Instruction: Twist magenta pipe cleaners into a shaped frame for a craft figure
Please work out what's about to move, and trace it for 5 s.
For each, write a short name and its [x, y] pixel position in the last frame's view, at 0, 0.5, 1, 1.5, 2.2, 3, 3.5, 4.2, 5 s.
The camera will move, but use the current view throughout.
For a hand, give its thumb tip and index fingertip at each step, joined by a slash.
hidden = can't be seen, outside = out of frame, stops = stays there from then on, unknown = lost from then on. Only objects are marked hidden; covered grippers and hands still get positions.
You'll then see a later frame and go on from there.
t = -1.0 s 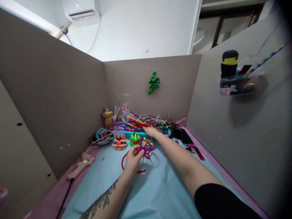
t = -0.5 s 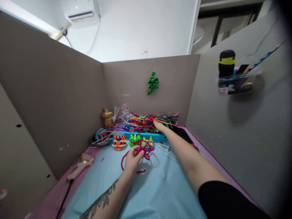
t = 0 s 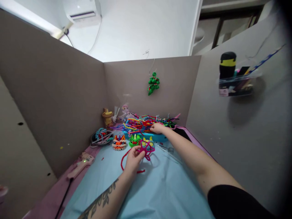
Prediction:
magenta pipe cleaner frame: [146, 150] [145, 147] [144, 145] [143, 143] [144, 148] [146, 150] stops
purple pipe cleaner: hidden hidden [70, 121] [177, 145] [172, 159] [175, 158] [175, 154] stops
right hand: [149, 129]/[151, 131] [119, 135]/[116, 133] [93, 111]/[88, 104] [155, 142]/[148, 140] [151, 158]/[145, 155] [151, 155]/[150, 156] stops

